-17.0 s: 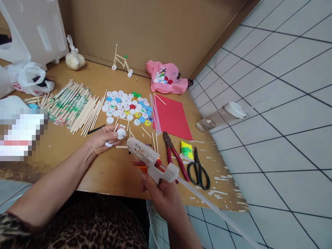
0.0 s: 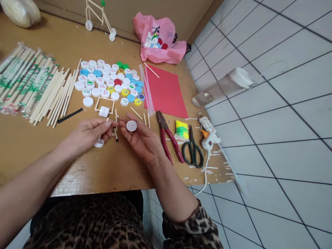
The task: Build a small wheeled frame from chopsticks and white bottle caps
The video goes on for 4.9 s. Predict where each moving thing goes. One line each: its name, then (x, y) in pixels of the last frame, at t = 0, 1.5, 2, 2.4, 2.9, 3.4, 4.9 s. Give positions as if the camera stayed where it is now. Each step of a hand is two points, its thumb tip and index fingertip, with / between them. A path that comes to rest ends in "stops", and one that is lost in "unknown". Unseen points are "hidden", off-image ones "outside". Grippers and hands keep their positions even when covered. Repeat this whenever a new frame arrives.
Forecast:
white bottle cap wheel: (131, 126) (116, 128) (122, 135) (126, 143) (125, 142) (126, 144) (127, 145)
chopstick axle with white cap wheel: (102, 135) (106, 142) (114, 137) hidden hidden hidden hidden
left hand: (119, 121)/(117, 129) (122, 129)/(116, 140) (124, 138)/(110, 149) (127, 143)/(112, 154) (118, 141)/(112, 153) (117, 142)/(113, 154) (119, 143)/(112, 156)
right hand: (130, 119)/(126, 114) (116, 125)/(113, 122) (115, 142)/(115, 130) (117, 151)/(118, 139) (117, 148)/(122, 140) (118, 150)/(122, 142) (118, 150)/(124, 143)

